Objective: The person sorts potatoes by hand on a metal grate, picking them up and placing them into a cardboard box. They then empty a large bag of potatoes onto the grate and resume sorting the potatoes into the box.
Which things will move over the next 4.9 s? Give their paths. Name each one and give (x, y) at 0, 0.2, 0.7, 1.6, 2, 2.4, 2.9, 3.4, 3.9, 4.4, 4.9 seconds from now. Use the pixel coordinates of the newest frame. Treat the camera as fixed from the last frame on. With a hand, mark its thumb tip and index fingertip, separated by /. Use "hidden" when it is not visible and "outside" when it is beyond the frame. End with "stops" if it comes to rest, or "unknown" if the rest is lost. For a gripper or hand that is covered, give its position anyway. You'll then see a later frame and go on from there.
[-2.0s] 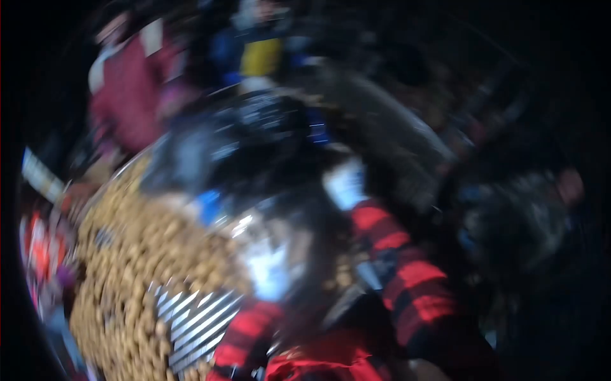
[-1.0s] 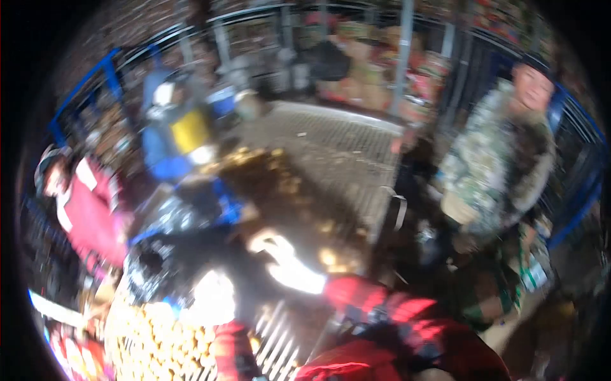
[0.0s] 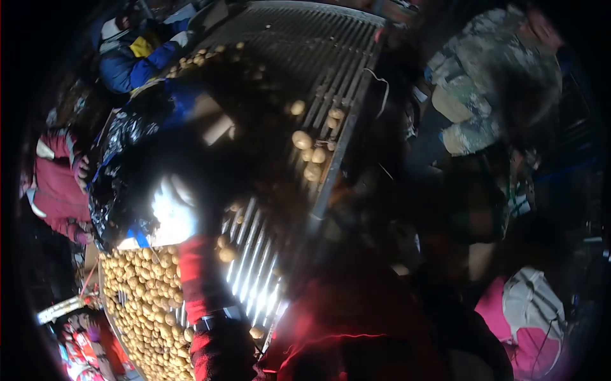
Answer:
length of pale twine: hidden hidden hidden hidden (437, 139) (456, 185) (386, 147) (355, 189) (443, 168) (406, 128) (342, 88)
left hand: (176, 177)/(165, 172) (175, 180)/(162, 175) (179, 186)/(168, 184) (170, 185)/(161, 180) (366, 190)/(359, 162) (348, 224)/(358, 214) (302, 224)/(308, 200) (306, 216)/(320, 215) (318, 201)/(330, 202) (305, 195)/(321, 187) (317, 156)/(323, 153)
right hand: (390, 227)/(392, 225) (378, 224)/(378, 216) (375, 98)/(373, 95) (377, 173)/(364, 174) (426, 177)/(402, 165) (500, 164)/(496, 149) (395, 163)/(407, 126) (405, 169)/(388, 162) (508, 144)/(503, 136) (471, 163)/(486, 146) (373, 214)/(355, 214)

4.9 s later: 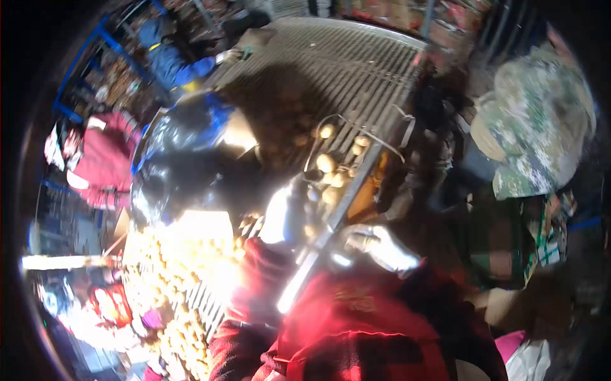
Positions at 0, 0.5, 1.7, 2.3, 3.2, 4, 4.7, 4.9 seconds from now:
cardboard box of potatoes with blue tape: (196, 167) (196, 167) (196, 167) (196, 167) (197, 170) (189, 167) (177, 177) (168, 181)
black plastic liner bag: (186, 162) (186, 162) (186, 162) (186, 162) (186, 162) (180, 173) (168, 179) (163, 183)
length of pale twine: (334, 122) (265, 180) hidden hidden (317, 115) hidden hidden hidden
small knife: hidden (295, 245) (266, 302) (235, 270) (254, 52) (154, 111) (164, 109) (162, 111)
left hand: (302, 184)/(312, 180) (246, 229)/(257, 215) (239, 277)/(233, 265) (214, 260)/(210, 250) (168, 140)/(160, 129) (183, 173)/(177, 161) (176, 180)/(168, 170) (171, 183)/(163, 174)
right hand: (352, 242)/(339, 238) (302, 237)/(292, 235) (274, 281)/(266, 260) (239, 272)/(235, 261) (252, 52)/(250, 50) (154, 112)/(152, 113) (172, 111)/(172, 111) (173, 111)/(172, 112)

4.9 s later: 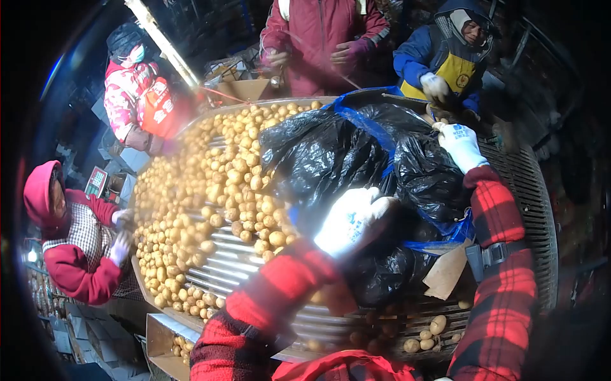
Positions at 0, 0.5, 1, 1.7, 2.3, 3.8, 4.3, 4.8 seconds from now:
cardboard box of potatoes with blue tape: (377, 200) (398, 196) (396, 199) (394, 196) (414, 187) (432, 195) (431, 198) (414, 202)
black plastic liner bag: (358, 171) (460, 156) stops
length of pale twine: hidden hidden hidden hidden (484, 195) (505, 215) (493, 191) (509, 231)
small knife: (432, 116) (436, 117) (427, 110) (427, 122) (464, 129) (500, 138) (496, 144) (500, 140)
left hand: (383, 217)/(392, 202) (427, 140)/(426, 120) (418, 131)/(414, 121) (421, 135)/(420, 129) (438, 124)/(446, 107) (432, 119)/(432, 112) (424, 107)/(421, 103) (448, 124)/(441, 119)
right hand: (441, 136)/(435, 130) (443, 119)/(439, 105) (433, 121)/(427, 114) (439, 131)/(432, 122) (471, 115)/(453, 120) (502, 143)/(496, 128) (503, 150)/(495, 141) (503, 151)/(499, 138)

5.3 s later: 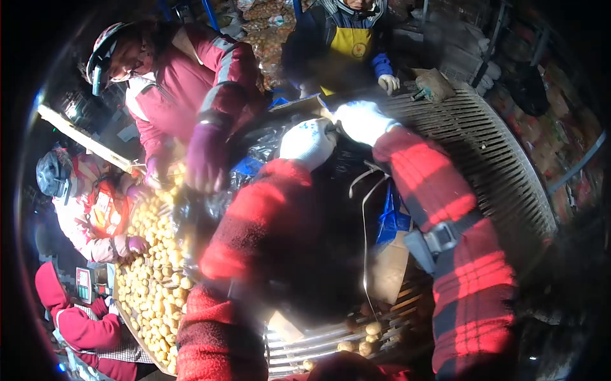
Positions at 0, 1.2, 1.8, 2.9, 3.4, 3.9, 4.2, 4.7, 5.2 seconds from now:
cardboard box of potatoes with blue tape: (320, 214) (321, 207) (328, 202) (346, 200) (346, 210) (333, 195) (344, 197) (337, 196) (325, 195)
black plastic liner bag: (320, 195) (320, 195) (320, 195) (329, 174) (325, 192) (347, 175) (338, 165) (310, 165) (297, 176)
length of pale twine: (368, 195) (378, 206) (449, 230) (464, 282) (452, 307) (438, 331) hidden hidden hidden
small knife: (327, 112) (344, 119) (418, 135) (423, 193) (437, 212) (422, 243) (416, 259) (403, 286) (385, 244)
left hand: (331, 136)/(327, 129) (321, 127)/(325, 133) (391, 153)/(375, 116) (420, 232)/(436, 218) (419, 259)/(437, 243) (405, 269)/(419, 262) (397, 289)/(414, 278) (332, 265)/(336, 238) (306, 265)/(319, 256)
right hand: (340, 124)/(338, 122) (348, 138)/(341, 139) (428, 140)/(416, 127) (439, 199)/(425, 184) (452, 219)/(439, 215) (428, 255)/(424, 239) (425, 296)/(415, 278) (414, 291)/(408, 274) (392, 254)/(394, 229)

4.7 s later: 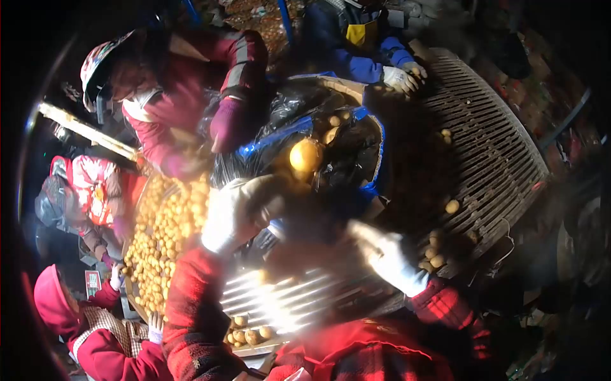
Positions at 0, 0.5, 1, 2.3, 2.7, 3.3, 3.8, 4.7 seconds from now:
cardboard box of potatoes with blue tape: (310, 171) (298, 173) stops
black plastic liner bag: (277, 143) (255, 164) (246, 184) (203, 185) (227, 173) (234, 167) (228, 187) (255, 160)
length of pale twine: hidden hidden (359, 316) hidden (327, 288) (338, 320) (321, 325) (426, 329)
small knife: (353, 233) (324, 191) (312, 239) (331, 194) (284, 199) (289, 237) hidden hidden
torn strip of blue tape: hidden hidden hidden (150, 232) (150, 232) (150, 232) (197, 267) (209, 204)
left hand: (275, 208)/(275, 184) (261, 215)/(269, 205) (230, 176)/(234, 157) (255, 224)/(249, 196) (249, 226)/(249, 209) (247, 210)/(250, 209) (201, 192)/(196, 179) (214, 257)/(214, 257)
right hand: (366, 239)/(356, 220) (332, 199)/(329, 176) (329, 247)/(310, 228) (354, 202)/(319, 195) (295, 209)/(278, 181) (284, 242)/(285, 237) (268, 239)/(271, 237) (455, 284)/(449, 278)

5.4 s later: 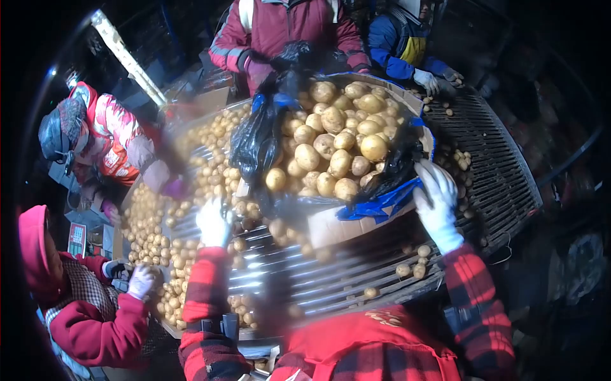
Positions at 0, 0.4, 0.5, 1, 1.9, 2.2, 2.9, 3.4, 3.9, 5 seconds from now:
cardboard box of potatoes with blue tape: (339, 162) (343, 167) (344, 167) (341, 167) (336, 161) (333, 162) (328, 177) (338, 172) (358, 166) (298, 161)
black plastic liner bag: (320, 143) (325, 145) (323, 143) (322, 150) (325, 145) (326, 155) (340, 164) (340, 162) (343, 155) (207, 216)
torn strip of blue tape: (220, 232) (207, 254) (205, 259) stops
left hand: (228, 211)/(219, 196) (252, 151)/(244, 147) (240, 153)/(237, 147) (237, 161)/(225, 150) (257, 175)/(245, 157) (254, 177)/(241, 164) (289, 211)/(266, 206) (337, 214)/(298, 215) (315, 226)/(325, 216) (307, 277)/(305, 268)
right hand: (418, 190)/(420, 169) (396, 176)/(396, 158) (397, 174)/(396, 157) (399, 173)/(398, 157) (397, 175)/(398, 157) (312, 232)/(301, 202) (436, 199)/(434, 195) (420, 208)/(419, 209) (446, 179)/(442, 177) (287, 192)/(279, 152)

